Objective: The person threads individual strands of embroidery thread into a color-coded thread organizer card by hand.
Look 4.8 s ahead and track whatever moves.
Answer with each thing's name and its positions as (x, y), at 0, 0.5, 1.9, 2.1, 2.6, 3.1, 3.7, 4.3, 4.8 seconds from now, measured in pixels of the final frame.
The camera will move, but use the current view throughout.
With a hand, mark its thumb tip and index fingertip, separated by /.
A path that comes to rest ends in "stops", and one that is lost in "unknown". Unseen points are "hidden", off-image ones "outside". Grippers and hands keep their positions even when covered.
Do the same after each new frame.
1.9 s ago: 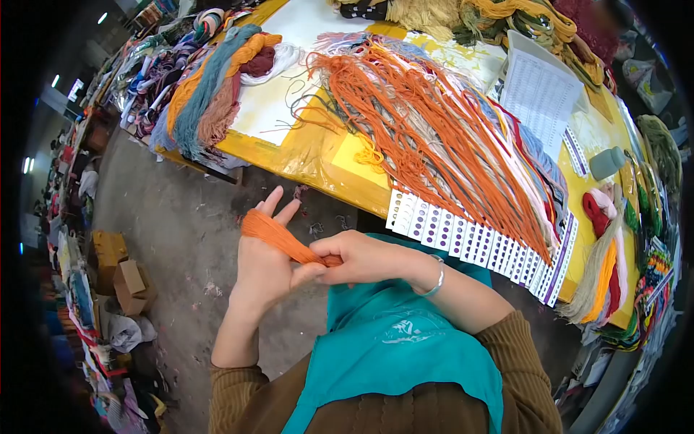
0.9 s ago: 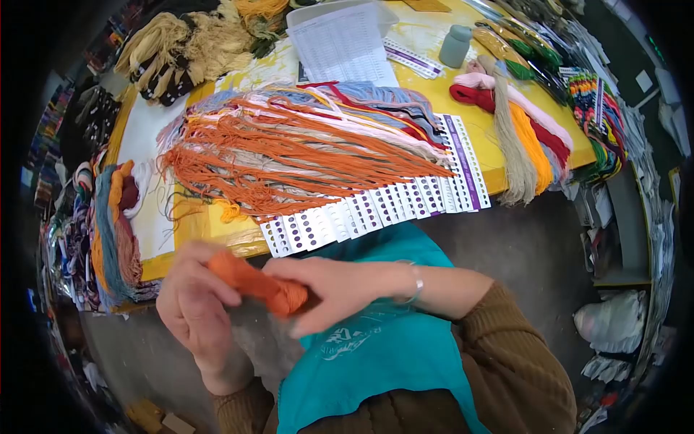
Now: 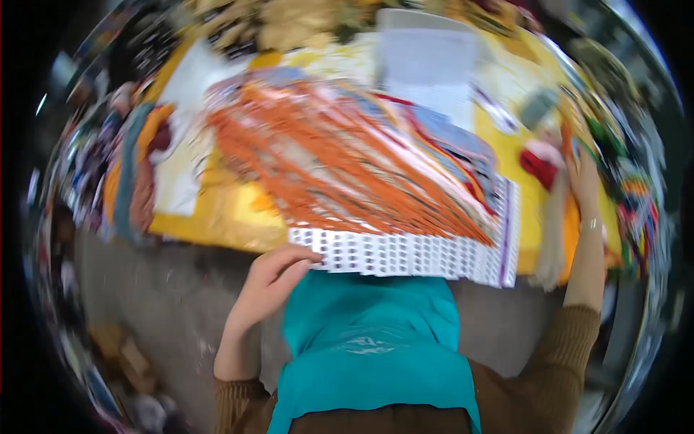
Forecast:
orange thread skein: (570, 146) (556, 165) (576, 196) stops
blue-gray thread skein: (126, 165) (123, 160) (174, 282) (237, 287) (270, 281) (268, 264) (241, 312) (217, 299) (178, 298)
left hand: (306, 265)/(315, 260) (146, 142)/(143, 139) (156, 287)/(165, 274) (217, 300)/(224, 287) (266, 321)/(247, 297) (259, 302)/(252, 287) (246, 341)/(236, 340) (220, 313)/(219, 302) (119, 307)/(123, 300)
right hand: (572, 155)/(578, 141) (551, 153)/(561, 145) (319, 269)/(312, 257) (262, 309)/(250, 279) (290, 290)/(273, 264) (289, 299)/(266, 282) (256, 296)/(244, 298) (232, 318)/(214, 281) (248, 305)/(225, 285)

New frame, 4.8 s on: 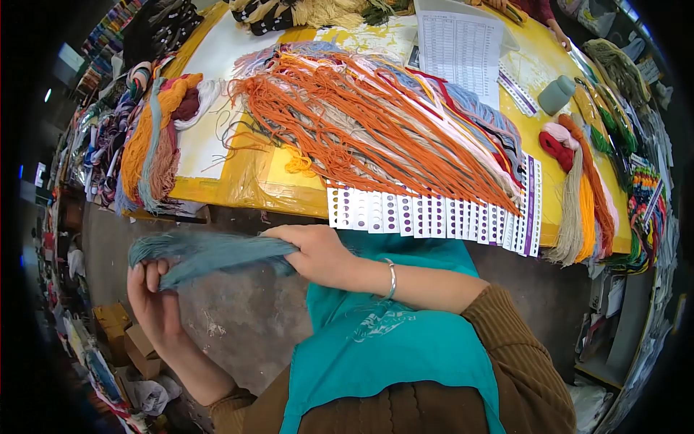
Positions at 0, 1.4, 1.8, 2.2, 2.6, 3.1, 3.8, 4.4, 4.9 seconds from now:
blue-gray thread skein: (206, 255) (162, 225) (174, 252) (246, 245) (309, 245) (309, 243) (309, 244) (292, 242) (277, 241)
left hand: (136, 262)/(142, 254) (67, 243)/(101, 189) (117, 237)/(145, 191) (275, 238)/(290, 228) (338, 242)/(345, 223) stops
right hand: (286, 261)/(262, 238) (207, 179)/(206, 155) (339, 147)/(336, 136) (322, 205)/(305, 191) (296, 155)/(284, 146) (319, 93)/(314, 85) (335, 159)/(342, 158) (326, 163)/(330, 161) (314, 110)/(315, 109)

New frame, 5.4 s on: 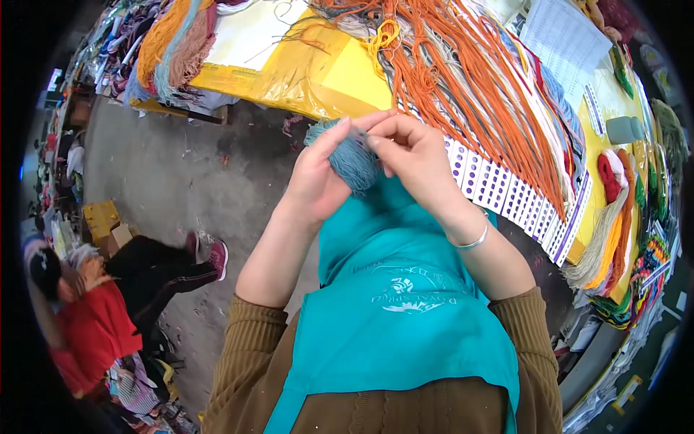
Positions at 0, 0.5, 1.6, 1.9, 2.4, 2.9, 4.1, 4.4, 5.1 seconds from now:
blue-gray thread skein: (349, 159) (343, 155) (234, 173) (189, 201) (338, 133) (341, 116) (361, 104) (364, 102) (338, 98)
blue-gray thread strand: hidden (368, 121) (492, 128) (609, 174) (525, 170) (523, 170) (523, 170) (522, 170) (514, 165)
left hand: (343, 117)/(384, 115) (359, 129)/(372, 111) (149, 163)/(149, 173) (122, 187)/(123, 184) (380, 130)/(389, 125) (383, 113)/(387, 113) (400, 115)/(403, 123) (403, 116)/(403, 125) (381, 107)/(377, 115)
right hand: (373, 141)/(370, 140) (388, 139)/(385, 137) (651, 108)/(649, 112) unknown

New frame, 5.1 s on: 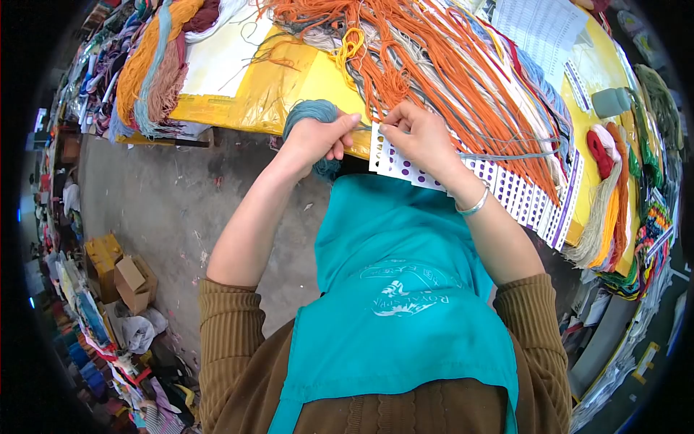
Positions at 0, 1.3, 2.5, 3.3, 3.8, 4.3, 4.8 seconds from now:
blue-gray thread skein: (311, 116) (240, 88) (331, 130) (218, 167) (346, 151) (342, 143) (337, 134)
blue-gray thread strand: (499, 157) (313, 80) (301, 64) stops
blue-gray thread strand: hidden hidden (375, 128) (469, 158) (516, 177) (515, 175) (505, 177)
left hand: (354, 119)/(352, 128) (239, 8)/(252, 4) (361, 121)/(374, 117) (169, 128)/(194, 97) (388, 158)/(383, 164) (376, 141)/(383, 148) (372, 137)/(380, 134)
right hand: (384, 130)/(392, 126) (390, 139)/(389, 121) (391, 135)/(394, 128) (601, 114)/(600, 96) (398, 173)/(387, 145) (408, 153)/(404, 148) (412, 139)/(412, 138)

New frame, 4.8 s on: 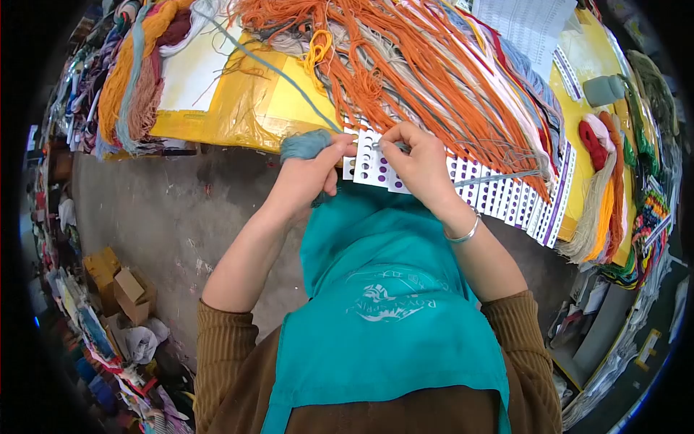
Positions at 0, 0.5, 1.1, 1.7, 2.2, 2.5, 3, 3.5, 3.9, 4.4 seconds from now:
blue-gray thread skein: (306, 145) (319, 133) (317, 130) (328, 116) (193, 90) (245, 111) (306, 165) (324, 161) stops
blue-gray thread strand: (488, 179) (487, 179) (482, 172) (487, 171) (254, 58) (279, 75) stops
left hand: (342, 146)/(352, 141) (359, 141)/(366, 138) (357, 142)/(362, 150) (370, 133)/(359, 145) (168, 20)/(177, 18) (230, 55)/(285, 40) (308, 116)/(358, 111) (325, 109)/(374, 104) (327, 114)/(372, 108) (330, 116)/(368, 109)
right hand: (385, 145)/(386, 143) (379, 139)/(381, 137) (367, 144)/(380, 139) (372, 134)/(379, 129) (376, 144)/(382, 131) (369, 136)/(369, 132) (362, 137)/(359, 138) (346, 146)/(344, 139) (359, 142)/(358, 141) (351, 138)/(349, 136)

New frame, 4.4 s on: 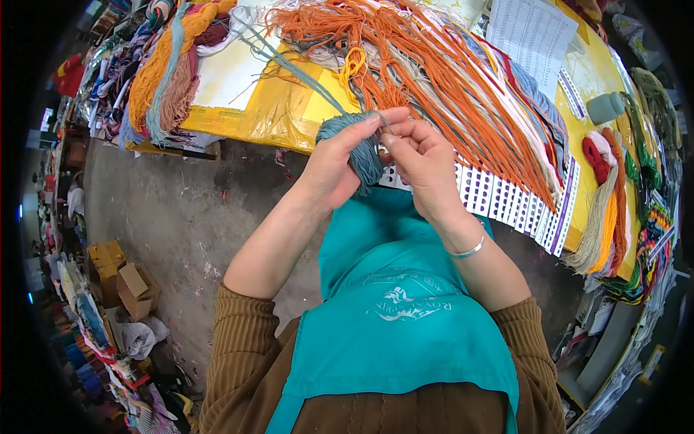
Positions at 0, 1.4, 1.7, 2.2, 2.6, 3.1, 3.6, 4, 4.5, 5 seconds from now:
blue-gray thread skein: (361, 157) (318, 160) (230, 173) (241, 172) (362, 145) (362, 139) (373, 135) (380, 141) (333, 147) (300, 96)
blue-gray thread strand: (383, 124) (438, 138) (544, 160) (527, 168) (503, 179) (501, 182) (504, 180) (504, 176) (391, 133) (352, 102)
left hand: (372, 116)/(401, 115) (287, 108)/(297, 116) (149, 155)/(149, 160) (285, 127)/(311, 120) (406, 150)/(404, 157) (399, 149)/(401, 150) (408, 149)/(408, 156) (416, 153)/(408, 173) (356, 92)/(343, 101) (300, 30)/(324, 30)
right hand: (388, 137)/(385, 136) (499, 102)/(485, 108) (645, 152)/(645, 159) (485, 138)/(478, 118) (417, 163)/(413, 144) (425, 151)/(425, 149) (420, 151)/(421, 149) (410, 147)/(420, 146) (418, 149)/(422, 139) (421, 154)/(423, 141)

